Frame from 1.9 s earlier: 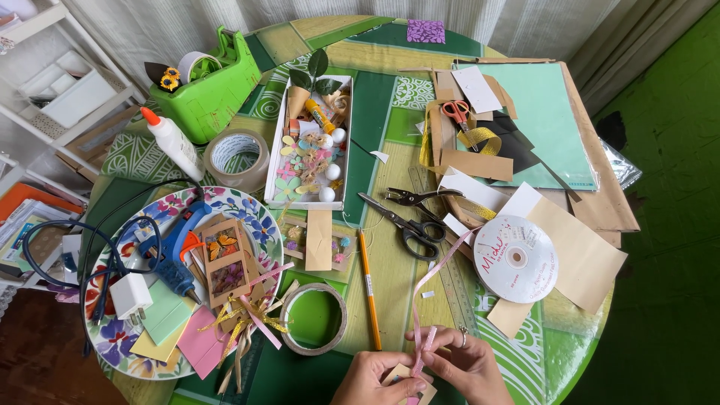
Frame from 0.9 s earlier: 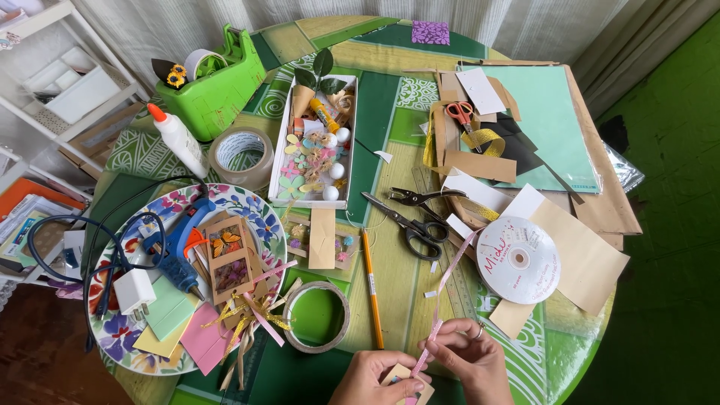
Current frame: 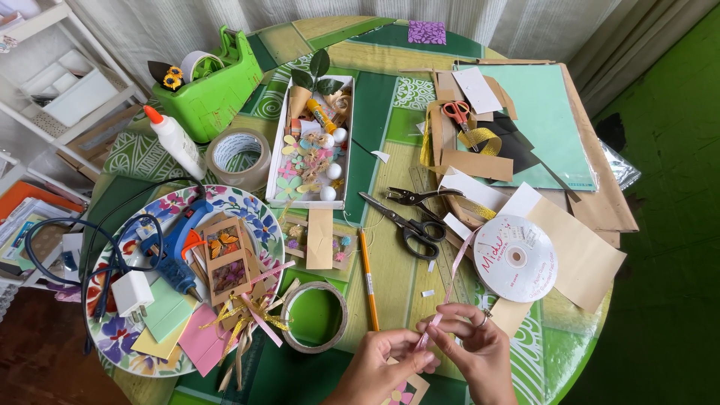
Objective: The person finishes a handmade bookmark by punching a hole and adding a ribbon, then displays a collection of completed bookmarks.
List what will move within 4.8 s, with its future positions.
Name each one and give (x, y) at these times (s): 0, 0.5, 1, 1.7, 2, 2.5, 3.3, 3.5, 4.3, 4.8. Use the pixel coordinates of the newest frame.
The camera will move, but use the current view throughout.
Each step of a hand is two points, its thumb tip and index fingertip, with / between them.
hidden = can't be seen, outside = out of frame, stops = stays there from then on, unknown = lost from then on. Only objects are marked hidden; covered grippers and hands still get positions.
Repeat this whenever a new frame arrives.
kraft bookmark with pastel flowers: (406, 389) (415, 388) (410, 388) (398, 392) (397, 389) (397, 385) outside outside outside outside
thin pink ribbon: (426, 336) (430, 340) (434, 332) (423, 325) (424, 321) (422, 323) (423, 348) (421, 349) (415, 364) (418, 354)
large black-handled scissors: (407, 227) (407, 227) (407, 227) (407, 227) (405, 225) (431, 237) (439, 325) (433, 322) (438, 313) (444, 313)
left hand: (434, 355)/(442, 348) (428, 380)/(442, 347) (444, 352)/(451, 337) (422, 330)/(435, 342) (422, 329)/(435, 336) (421, 329)/(431, 336) (425, 358)/(439, 354) (426, 363)/(436, 364) (422, 403)/(430, 367) (419, 361)/(425, 372)
right hand: (431, 334)/(438, 313) (442, 323)/(448, 308) (441, 327)/(448, 311) (425, 238)/(424, 227) (426, 238)/(419, 221) (449, 266)/(446, 240) (430, 356)/(433, 311) (426, 357)/(429, 316) (428, 345)/(432, 305) (435, 335)/(437, 301)

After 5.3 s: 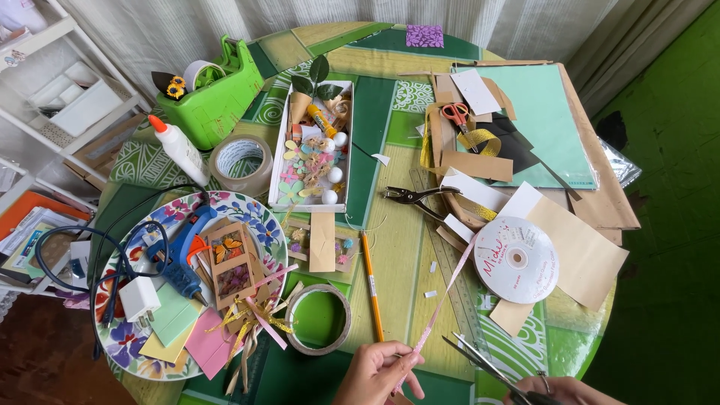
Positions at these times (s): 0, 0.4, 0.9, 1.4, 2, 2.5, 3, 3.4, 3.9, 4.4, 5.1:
thin pink ribbon: (419, 348) (413, 349) (409, 347) (410, 347) (410, 349) (407, 349) (405, 340) (409, 328) stops
large black-handled scissors: (464, 341) (480, 362) (466, 356) (468, 354) (467, 360) (452, 352) (452, 347) (457, 348) (452, 350) stops
left hand: (418, 357)/(427, 366) (414, 358)/(422, 365) (408, 356)/(418, 363) (409, 356)/(417, 363) (410, 358)/(420, 364) (407, 362)/(416, 368) (415, 351)/(415, 366) (413, 334)/(419, 340) (412, 336)/(422, 345) stops

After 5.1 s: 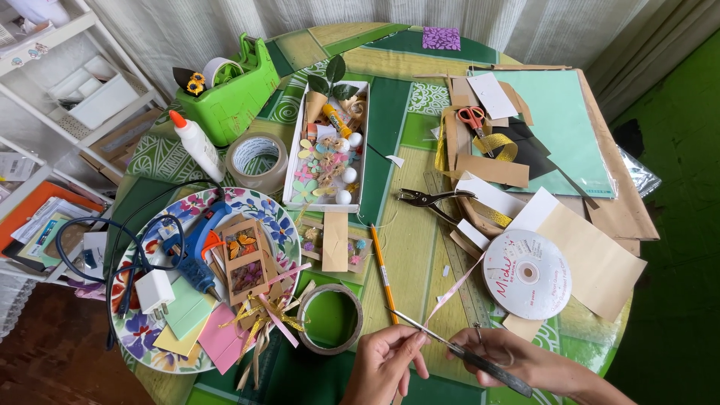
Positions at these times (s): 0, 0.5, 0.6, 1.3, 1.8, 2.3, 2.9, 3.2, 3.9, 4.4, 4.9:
kraft bookmark with pastel flowers: (397, 398) hidden hidden hidden hidden (336, 280) (357, 297) (351, 264) (379, 275) (382, 281) (356, 307)
thin pink ribbon: (422, 332) (424, 335) (423, 334) (420, 332) (378, 361) (365, 232) (381, 215) (402, 189) (395, 172) (427, 197) (406, 214)
large black-handled scissors: (460, 352) (462, 356) (463, 354) (463, 342) (428, 237) (413, 255) stops
left hand: (423, 336)/(434, 348) (426, 339)/(436, 350) (425, 339)/(435, 349) (419, 338)/(430, 347) (379, 361)/(394, 367) (354, 241)/(374, 233) (340, 213)/(354, 220) (382, 225)/(393, 206) (367, 213)/(369, 206) (378, 229)/(398, 212) (398, 260)/(404, 242)
right hand: (472, 375)/(448, 350) (473, 386)/(448, 361) (476, 383)/(447, 353) (470, 368)/(451, 347) (435, 255)/(442, 238) (384, 288)/(357, 259) (373, 248)/(368, 251) (392, 215)/(381, 221) (403, 234)/(397, 224) (410, 244)/(408, 234) (397, 239)/(384, 238)

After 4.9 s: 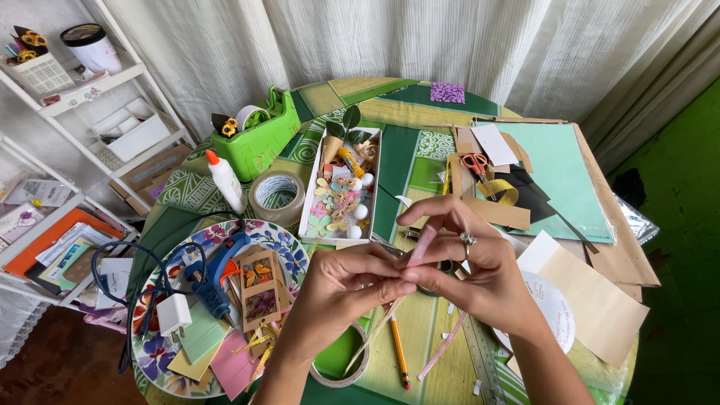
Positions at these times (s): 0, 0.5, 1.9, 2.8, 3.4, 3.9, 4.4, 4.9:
kraft bookmark with pastel flowers: (374, 332) (393, 298) (396, 308) (418, 320) (407, 303) (401, 317) (398, 281) (407, 259)
thin pink ribbon: (420, 250) (408, 248) (390, 277) (387, 300) (385, 274) (392, 268) (415, 245) (421, 233)
left hand: (411, 291)/(416, 275) (397, 268)/(401, 258) (399, 284)/(396, 270) (415, 290)/(412, 281) (404, 270)/(405, 265) (403, 268)/(402, 264) (384, 251)/(388, 245) (380, 252)/(381, 254)
right hand: (412, 271)/(400, 270) (416, 255)/(414, 237) (436, 318)/(422, 288) (423, 274)/(412, 270) (427, 241)/(431, 246) (423, 252)/(415, 251) (445, 242)/(442, 246) (458, 226)/(456, 226)

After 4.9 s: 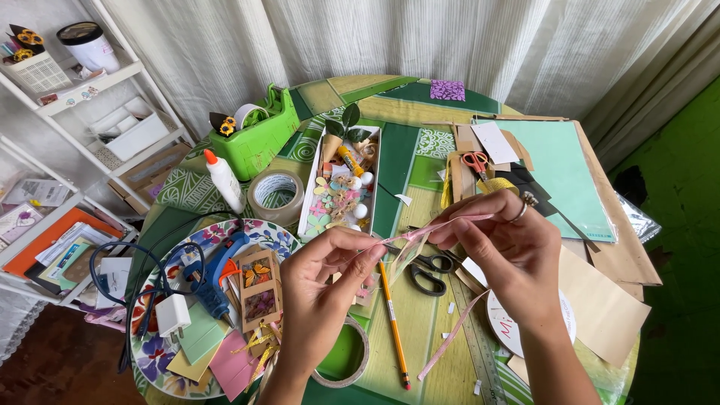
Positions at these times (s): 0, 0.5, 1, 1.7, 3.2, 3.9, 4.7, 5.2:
kraft bookmark with pastel flowers: (405, 259) (398, 273) (409, 303) (406, 324) (393, 314) (397, 320) (391, 335) (399, 317)
thin pink ribbon: (420, 233) (438, 259) (447, 251) (439, 272) (405, 243) (416, 246) (431, 262) (403, 240)
left hand: (378, 252)/(378, 254) (390, 275)/(387, 256) (439, 301)/(426, 251) (432, 289)/(432, 275) (411, 269)/(411, 256) (417, 277)/(420, 262) (418, 285)/(427, 272) (412, 273)/(408, 256)
right hand: (456, 225)/(455, 225) (460, 245)/(460, 251) (454, 233)/(465, 241) (443, 240)/(441, 241) (426, 278)/(412, 235) (443, 262)/(433, 258) (455, 245)/(467, 210) (482, 246)/(444, 239)

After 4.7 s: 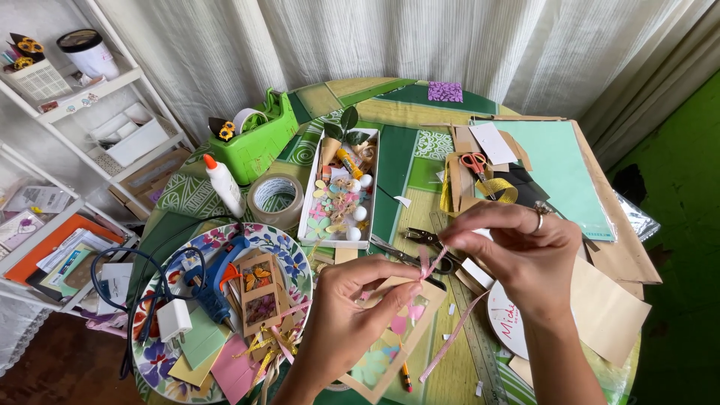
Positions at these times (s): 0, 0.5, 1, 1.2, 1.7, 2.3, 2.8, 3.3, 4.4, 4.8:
kraft bookmark with pastel flowers: (389, 337) (397, 319) (398, 324) (392, 318) (388, 316) (375, 312) (406, 332) (397, 332) (401, 316) (401, 328)
thin pink ribbon: (429, 264) (401, 242) (393, 260) (394, 251) (375, 250) (363, 229) (385, 276) (391, 292) (414, 250) (407, 239)
left hand: (416, 287)/(425, 274) (410, 275)/(406, 259) (411, 277)/(410, 269) (409, 273)/(408, 269) (375, 250)/(378, 251) (378, 244)/(381, 244) (433, 288)/(436, 271) (425, 293)/(436, 257) (421, 273)/(429, 262) (429, 285)/(432, 268)
right hand: (452, 247)/(464, 212) (479, 248)/(440, 241) (448, 291)/(426, 284) (436, 298)/(423, 283) (384, 280)/(388, 274) (388, 288)/(385, 288) (419, 257)/(421, 256) (399, 304)/(380, 265) (426, 281)/(400, 244) (413, 258)/(395, 246)

